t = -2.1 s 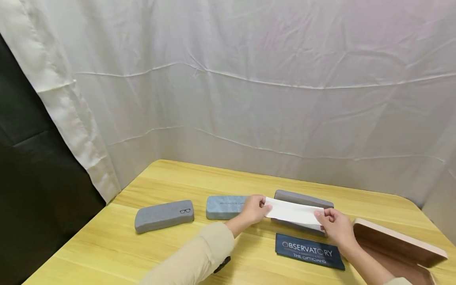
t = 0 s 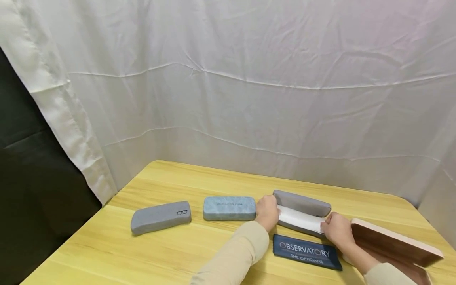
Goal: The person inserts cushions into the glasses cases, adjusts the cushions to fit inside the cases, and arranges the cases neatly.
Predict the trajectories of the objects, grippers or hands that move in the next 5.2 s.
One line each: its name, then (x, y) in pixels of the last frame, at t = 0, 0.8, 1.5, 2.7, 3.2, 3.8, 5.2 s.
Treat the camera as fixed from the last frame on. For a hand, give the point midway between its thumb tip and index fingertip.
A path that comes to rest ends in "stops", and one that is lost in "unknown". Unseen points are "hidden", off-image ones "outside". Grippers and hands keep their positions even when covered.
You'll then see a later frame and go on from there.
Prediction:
right hand: (327, 226) (327, 206) (323, 198) (308, 202) (306, 205) (306, 208) (303, 222)

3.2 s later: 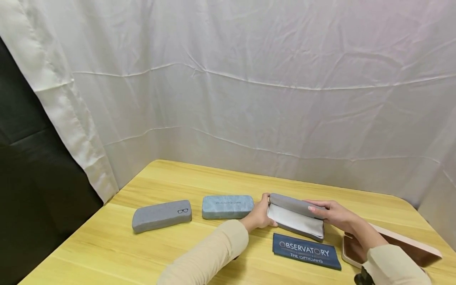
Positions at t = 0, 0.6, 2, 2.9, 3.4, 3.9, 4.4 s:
right hand: (307, 205) (306, 207) (303, 221) (301, 221) (301, 219) (309, 221) (315, 241)

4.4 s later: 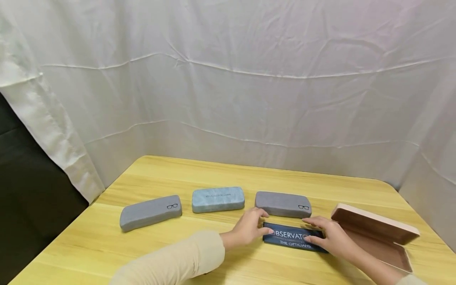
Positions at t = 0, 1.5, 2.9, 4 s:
navy Observatory cleaning cloth: (294, 237) (294, 237) (329, 229) (366, 239)
left hand: (272, 224) (273, 229) (302, 215) (332, 220)
right hand: (303, 228) (311, 238) (353, 230) (394, 246)

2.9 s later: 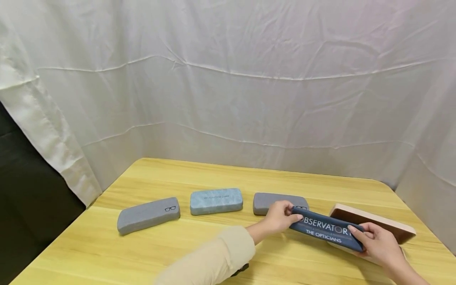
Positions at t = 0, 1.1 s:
navy Observatory cleaning cloth: (327, 229) (363, 239)
left hand: (300, 216) (330, 220)
right hand: (350, 230) (391, 245)

